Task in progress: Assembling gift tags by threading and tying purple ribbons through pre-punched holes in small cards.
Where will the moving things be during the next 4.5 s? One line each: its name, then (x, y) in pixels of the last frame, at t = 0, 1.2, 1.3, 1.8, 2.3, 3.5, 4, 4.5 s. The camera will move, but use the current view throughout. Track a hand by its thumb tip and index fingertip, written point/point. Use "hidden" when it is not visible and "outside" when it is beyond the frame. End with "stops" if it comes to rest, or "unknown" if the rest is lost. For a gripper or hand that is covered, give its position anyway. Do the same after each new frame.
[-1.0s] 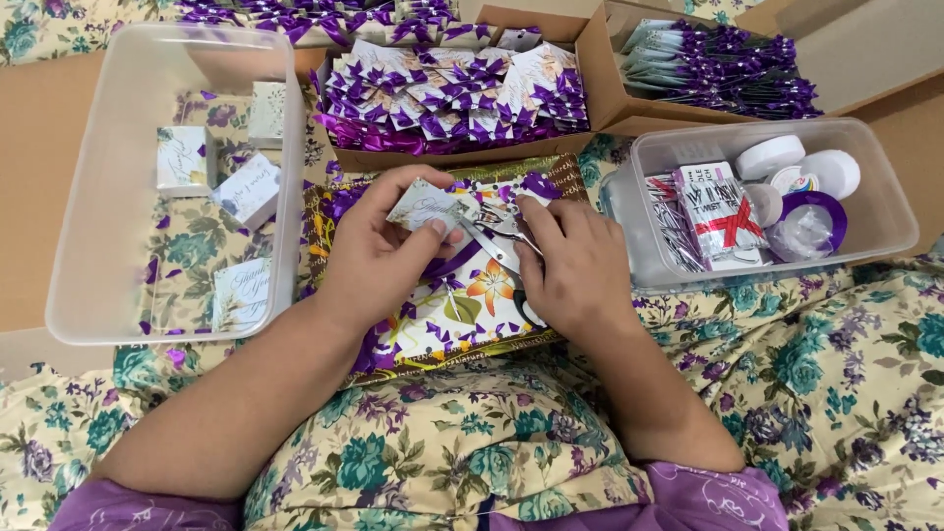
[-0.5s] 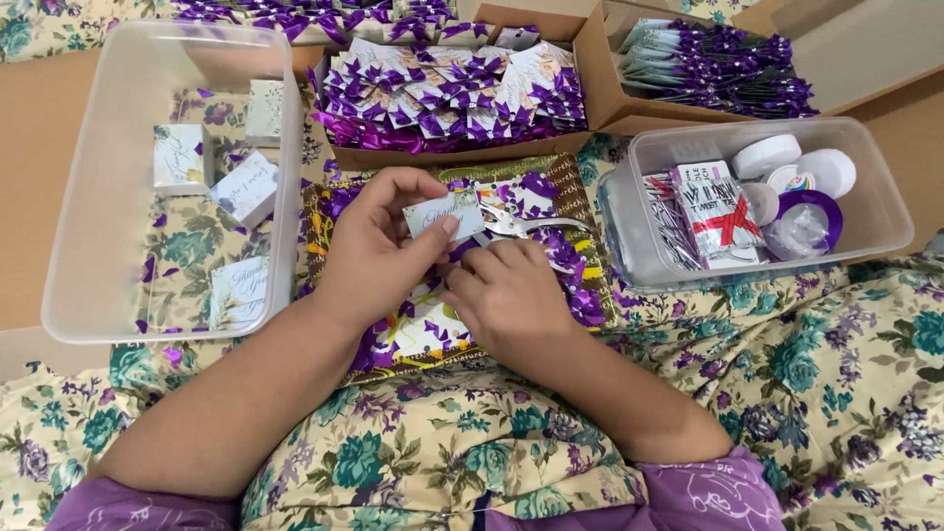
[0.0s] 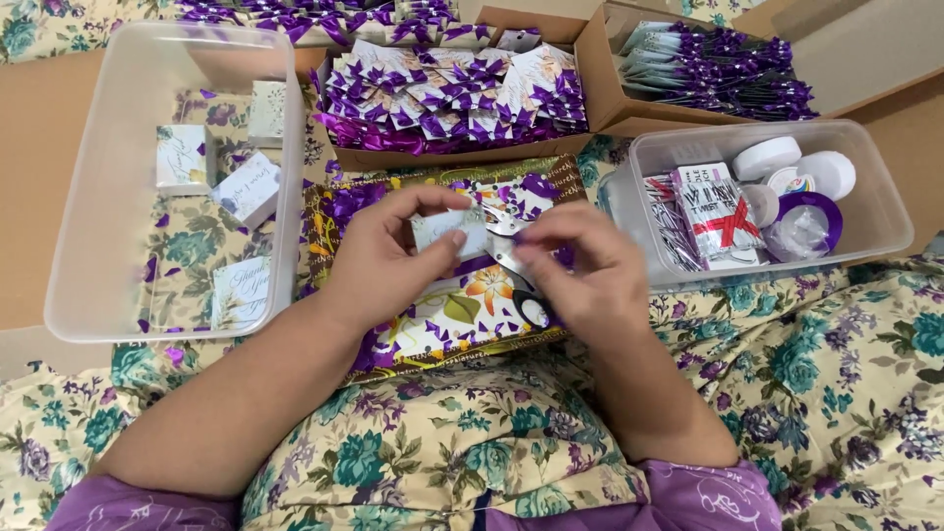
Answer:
small pale gift tag card: (450, 233) (470, 248) (470, 249) (463, 256) (462, 258) (471, 279) (478, 277) (476, 293)
short purple ribbon piece: (487, 260) (495, 230) (495, 234) (488, 242) (494, 252) (491, 245) (497, 261) (501, 278)
left hand: (462, 240)/(467, 204) (471, 258)/(480, 228) (473, 260)/(481, 231) (481, 267)/(485, 238) (474, 248)/(478, 240) (471, 258)/(479, 253) (472, 256)/(480, 255) (477, 270)/(486, 274)
right hand: (513, 252)/(522, 237) (507, 230)/(502, 211) (510, 229)/(497, 221) (502, 247)/(495, 227) (531, 241)/(483, 263) (491, 250)/(490, 229) (519, 256)/(499, 231) (505, 272)/(505, 263)

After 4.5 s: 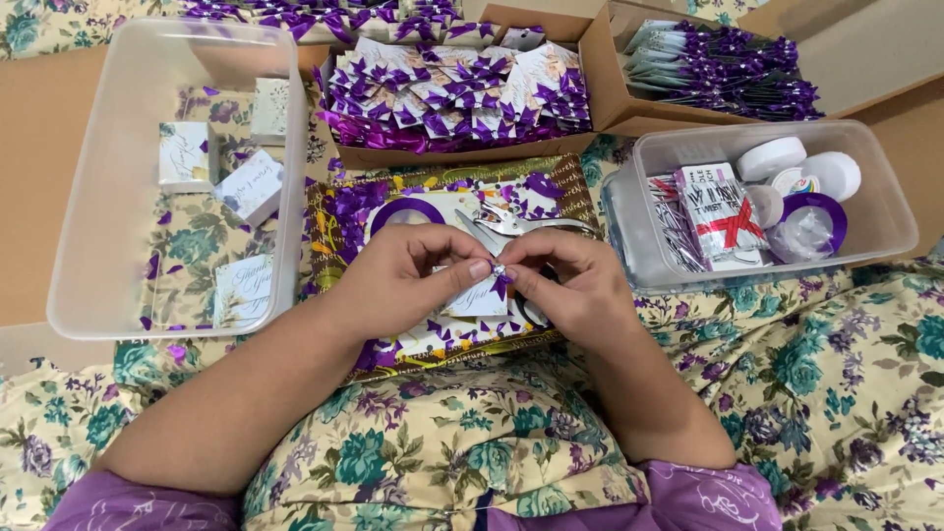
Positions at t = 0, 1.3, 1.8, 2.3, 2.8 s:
right hand: (506, 273)/(506, 263) (503, 268)/(514, 245) (514, 253)/(509, 240) (502, 269)/(493, 260) (496, 272)/(489, 264)

